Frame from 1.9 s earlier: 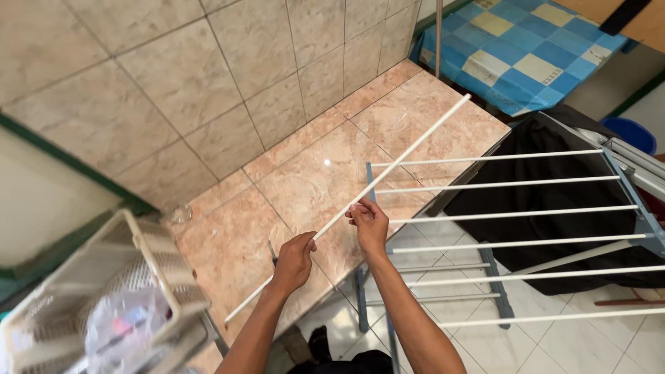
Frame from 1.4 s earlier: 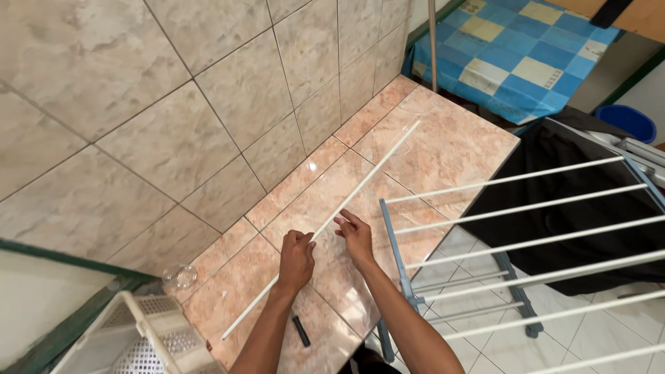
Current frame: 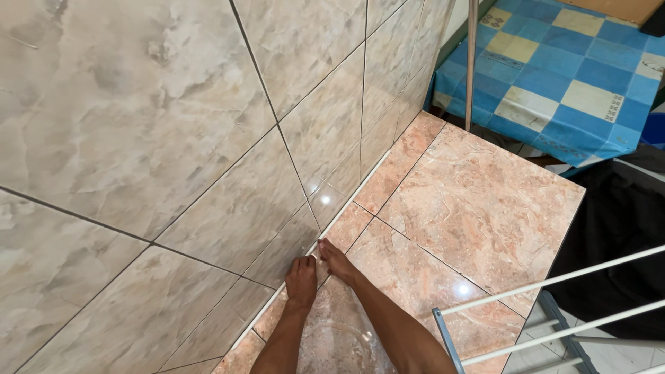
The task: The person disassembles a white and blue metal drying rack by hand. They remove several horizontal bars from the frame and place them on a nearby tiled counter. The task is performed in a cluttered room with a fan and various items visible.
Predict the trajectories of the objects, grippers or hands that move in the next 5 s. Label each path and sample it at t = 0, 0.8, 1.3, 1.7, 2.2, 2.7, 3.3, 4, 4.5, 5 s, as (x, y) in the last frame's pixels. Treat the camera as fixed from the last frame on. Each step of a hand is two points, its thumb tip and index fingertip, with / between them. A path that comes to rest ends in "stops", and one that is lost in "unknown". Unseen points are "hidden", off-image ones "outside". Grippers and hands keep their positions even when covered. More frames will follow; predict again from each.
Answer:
white metal rack bar: (315, 246) (312, 231) stops
left hand: (310, 267)/(313, 263) (346, 322)/(344, 309) outside outside outside outside outside outside outside outside
right hand: (321, 243)/(320, 238) (349, 297)/(340, 284) outside outside outside outside outside outside outside outside

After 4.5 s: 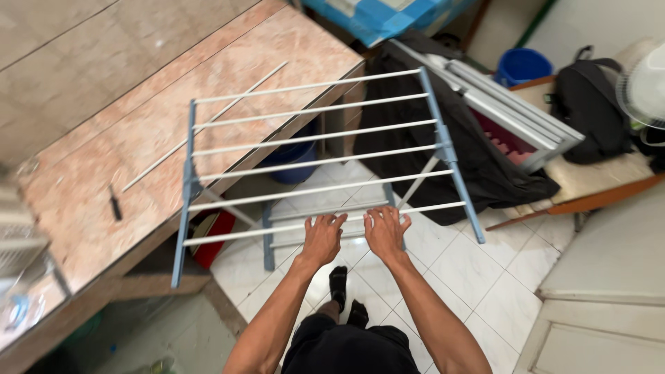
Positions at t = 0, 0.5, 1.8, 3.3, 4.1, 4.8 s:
white metal rack bar: (325, 223) (325, 223) (316, 196) (320, 218) (318, 210) (328, 212)
left hand: (338, 232)/(344, 216) (290, 240)/(291, 217) (182, 213)/(190, 209) (355, 214)/(356, 207) (386, 197)/(370, 209) (387, 202)/(376, 204)
right hand: (367, 218)/(369, 215) (322, 220)/(322, 210) (182, 227)/(190, 232) (400, 195)/(401, 192) (464, 197)/(467, 192) (462, 197)/(466, 193)

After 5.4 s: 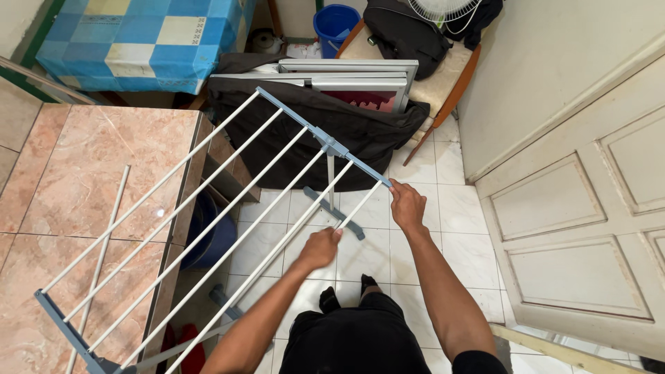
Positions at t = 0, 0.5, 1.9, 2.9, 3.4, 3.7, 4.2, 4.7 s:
left hand: (338, 230)/(333, 245) (337, 221)/(336, 244) (347, 223)/(342, 230) (346, 223)/(340, 225) (350, 222)/(341, 228) (346, 220)/(343, 223) (351, 220)/(341, 218) (349, 219)/(344, 231)
right hand: (391, 187)/(390, 180) (391, 185)/(390, 178) (390, 187)/(389, 180) (391, 187)/(390, 179) (391, 187)/(390, 180) (391, 188)/(390, 180) (391, 188)/(398, 179) (354, 201)/(350, 197)

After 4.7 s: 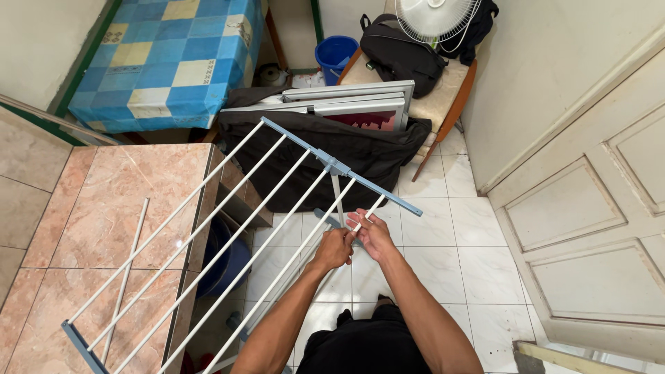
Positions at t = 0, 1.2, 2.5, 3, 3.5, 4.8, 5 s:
left hand: (356, 231)/(352, 244) (344, 241)/(342, 252) (346, 239)/(341, 249) (348, 243)/(342, 243) (348, 242)/(343, 243) (350, 240)/(340, 239) (345, 237)/(342, 243)
right hand: (362, 215)/(358, 211) (357, 219)/(355, 216) (352, 224)/(351, 221) stops

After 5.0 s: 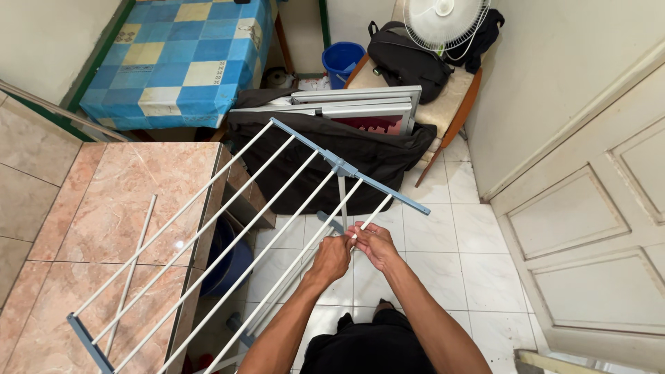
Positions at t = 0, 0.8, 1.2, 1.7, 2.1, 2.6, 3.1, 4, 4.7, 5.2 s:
white metal rack bar: (302, 293) (307, 293) (306, 294) (308, 294) (308, 295) (306, 295) (313, 289) (300, 303) (309, 321) (360, 348)
left hand: (352, 239)/(349, 245) (355, 238)/(353, 245) (355, 239)/(351, 243) (358, 241)/(350, 236) (358, 239)/(354, 240) (354, 242)/(349, 242) (357, 241)/(350, 247) (348, 245)/(341, 239) outside/(273, 368) outside
right hand: (358, 226)/(357, 225) (361, 223)/(360, 224) (360, 223)/(359, 224) (361, 222)/(360, 225) (362, 222)/(362, 223) (361, 220)/(363, 222) (393, 190)/(395, 187) (376, 188)/(370, 187) (399, 203)/(389, 199) (365, 351)/(354, 351)

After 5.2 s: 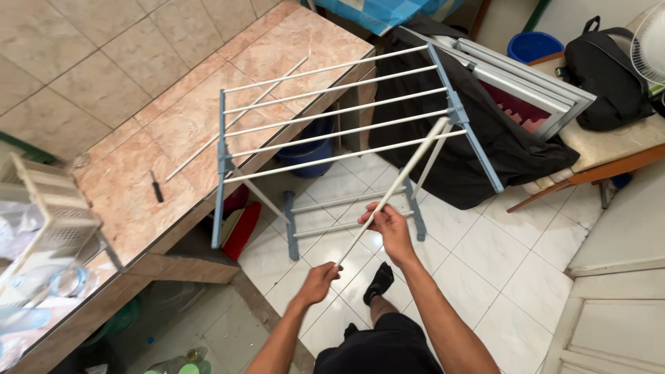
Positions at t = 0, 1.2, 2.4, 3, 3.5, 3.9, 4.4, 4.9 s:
white metal rack bar: (371, 220) (263, 262) (219, 178) (167, 129) (153, 96) (148, 85) (165, 69) (184, 63)
left hand: (338, 267)/(341, 269) (217, 283)/(211, 279) (166, 235)/(167, 243) (136, 169)/(138, 169) (103, 128)/(105, 125) (104, 111)/(106, 105) (133, 88)/(135, 83) (154, 77)/(156, 72)
right hand: (376, 211)/(368, 208) (419, 199)/(390, 212) (231, 167)/(233, 157) (169, 142)/(174, 137) (165, 102)/(180, 98) (151, 101)/(168, 95) (160, 79)/(178, 81) (176, 74)/(193, 75)

